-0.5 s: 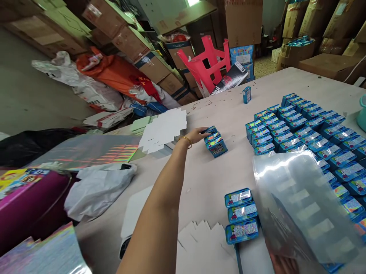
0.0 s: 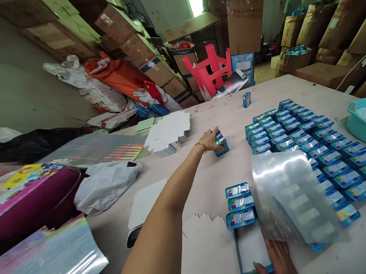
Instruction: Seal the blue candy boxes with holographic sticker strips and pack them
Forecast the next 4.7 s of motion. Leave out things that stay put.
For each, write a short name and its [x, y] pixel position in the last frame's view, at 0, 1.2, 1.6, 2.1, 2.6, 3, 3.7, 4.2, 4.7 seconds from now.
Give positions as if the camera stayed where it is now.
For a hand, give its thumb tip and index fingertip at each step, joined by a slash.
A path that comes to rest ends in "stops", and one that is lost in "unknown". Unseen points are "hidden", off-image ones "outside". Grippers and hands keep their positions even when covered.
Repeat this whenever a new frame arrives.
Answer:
bunch of three blue candy boxes: [220, 143] outside outside outside stops
clear plastic bag: [292, 196] [292, 196] [292, 196] [290, 193] [290, 191] [288, 188] outside hidden outside
left hand: [225, 150]/[218, 127] outside/[275, 269] outside/[272, 253] outside outside outside outside unknown
right hand: [258, 261]/[261, 234] outside/[276, 271] outside [292, 206]/[283, 191] [290, 197]/[283, 185] [290, 189]/[280, 183] outside unknown

